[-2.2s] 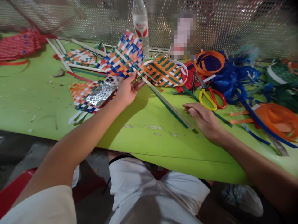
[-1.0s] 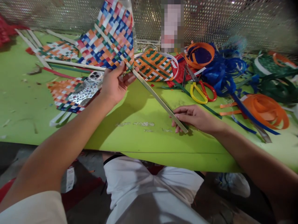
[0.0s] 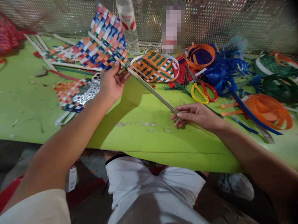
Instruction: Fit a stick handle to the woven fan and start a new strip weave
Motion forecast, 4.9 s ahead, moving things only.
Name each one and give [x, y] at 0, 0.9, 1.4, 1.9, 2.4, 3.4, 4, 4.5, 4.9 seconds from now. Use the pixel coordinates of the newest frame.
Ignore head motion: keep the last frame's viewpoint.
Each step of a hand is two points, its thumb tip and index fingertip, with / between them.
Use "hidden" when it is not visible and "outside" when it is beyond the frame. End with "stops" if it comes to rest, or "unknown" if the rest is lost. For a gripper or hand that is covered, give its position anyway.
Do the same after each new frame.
multicolored woven fan with stick handle: [104, 44] [81, 43] [78, 43] [80, 46] [74, 42] hidden hidden hidden [149, 135]
left hand: [119, 58]/[120, 60] [153, 81]/[149, 83] [151, 80]/[146, 81] [153, 85]/[143, 82] [153, 87]/[142, 82] [165, 113]/[164, 118] [154, 191]/[154, 172] [155, 221]/[153, 197] outside
right hand: [176, 115]/[172, 114] [178, 108]/[174, 102] [179, 104]/[179, 98] [180, 103]/[179, 98] [180, 102]/[178, 98] [153, 151]/[151, 133] [174, 217]/[166, 154] [159, 217]/[153, 186] outside/[198, 213]

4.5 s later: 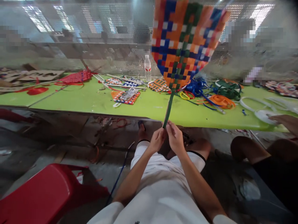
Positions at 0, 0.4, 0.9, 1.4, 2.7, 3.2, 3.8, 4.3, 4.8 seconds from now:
multicolored woven fan with stick handle: [184, 47] [163, 88] [161, 100] [170, 35] [155, 81] [154, 82] [155, 82] [139, 72] [108, 32]
red and yellow handled scissors: [186, 95] [186, 95] [186, 95] [185, 96] [195, 96] [195, 96] [194, 96] [189, 89] [187, 89]
left hand: [165, 128]/[163, 136] [159, 135]/[155, 146] [157, 130]/[154, 142] [149, 108]/[148, 117] [139, 132]/[138, 139] [137, 134]/[136, 142] [138, 135]/[135, 142] [136, 119]/[135, 129] [117, 88]/[119, 91]
right hand: [167, 126]/[163, 123] [185, 131]/[183, 126] [195, 124]/[191, 122] [184, 96]/[186, 95] [192, 101]/[197, 91] [192, 102]/[197, 91] [191, 103]/[197, 92] [188, 95]/[193, 88] [187, 89]/[190, 86]

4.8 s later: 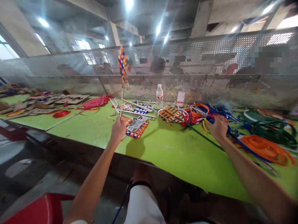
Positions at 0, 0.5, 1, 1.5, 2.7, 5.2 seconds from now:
multicolored woven fan with stick handle: [123, 67] [132, 105] stops
red and yellow handled scissors: [206, 118] [201, 119] [203, 122] [205, 122] hidden [233, 124]
orange, green and white woven fan: [171, 114] [171, 114] [171, 114] [171, 114] [171, 113] [130, 106]
left hand: [124, 119]/[126, 121] [163, 123]/[160, 117] [176, 127]/[176, 125] [176, 127]/[176, 123] [171, 122]/[173, 121] [183, 127]/[184, 125]
right hand: [206, 120]/[210, 116] [202, 123]/[205, 118] [204, 126]/[206, 120] [204, 125]/[208, 120] unknown

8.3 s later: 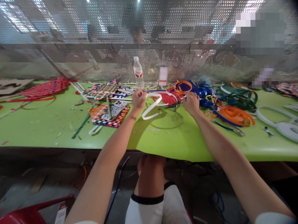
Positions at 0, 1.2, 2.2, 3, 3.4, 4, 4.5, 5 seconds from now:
white plastic strip: [154, 106] [183, 119] [169, 100] [169, 115] [211, 114] [211, 119] [210, 110] [211, 110]
orange plastic strip: hidden [189, 53] [154, 103] [167, 120] [171, 111] [175, 130] [176, 108] [184, 126]
left hand: [145, 92]/[145, 95] [169, 115]/[169, 111] [151, 92]/[153, 96] [164, 99]/[165, 98] [164, 100]/[166, 98] [160, 105]/[163, 108] [163, 104]/[163, 110] [165, 103]/[165, 110]
right hand: [184, 97]/[183, 94] [198, 81]/[195, 75] [173, 100]/[170, 100] [167, 106]/[167, 97] [173, 96]/[173, 100] [170, 105]/[165, 103] [186, 98]/[182, 98] [174, 103]/[171, 104]

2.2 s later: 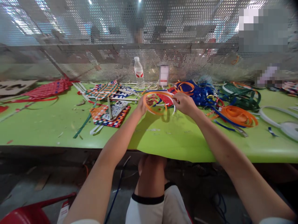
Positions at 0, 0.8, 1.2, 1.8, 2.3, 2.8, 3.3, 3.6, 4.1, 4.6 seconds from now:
white plastic strip: [169, 100] [169, 115] [212, 115] [212, 119] [212, 110] [212, 110] [215, 116] [211, 118] [211, 115] [210, 118]
orange plastic strip: [155, 103] [168, 120] [171, 111] [176, 130] [177, 108] [185, 126] [181, 132] [178, 133] [179, 134] [176, 135]
left hand: [151, 92]/[153, 96] [165, 99]/[166, 98] [165, 100]/[167, 98] [161, 105]/[163, 108] [164, 104]/[163, 110] [166, 103]/[166, 110] [164, 99]/[165, 101] [165, 100]/[160, 99] stops
right hand: [174, 100]/[171, 100] [168, 106]/[168, 97] [174, 96]/[174, 100] [170, 105]/[166, 103] [186, 98]/[183, 98] [174, 103]/[171, 104] [175, 100]/[173, 100] [171, 102]/[168, 102] [172, 100]/[169, 98] [172, 104]/[163, 100]

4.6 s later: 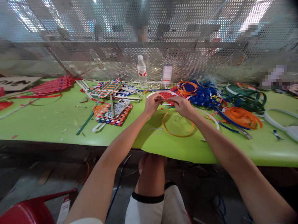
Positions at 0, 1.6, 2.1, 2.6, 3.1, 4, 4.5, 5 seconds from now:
orange plastic strip: [178, 135] [166, 92] [164, 90] [165, 87] [169, 87] [171, 87] [172, 88] [157, 89]
right hand: [175, 103]/[166, 100] [195, 94]/[196, 99] [196, 92]/[196, 94] [204, 87]/[201, 87] [209, 87]/[206, 87] [209, 88]/[208, 88] [210, 88]/[208, 89] [189, 94]/[187, 94]

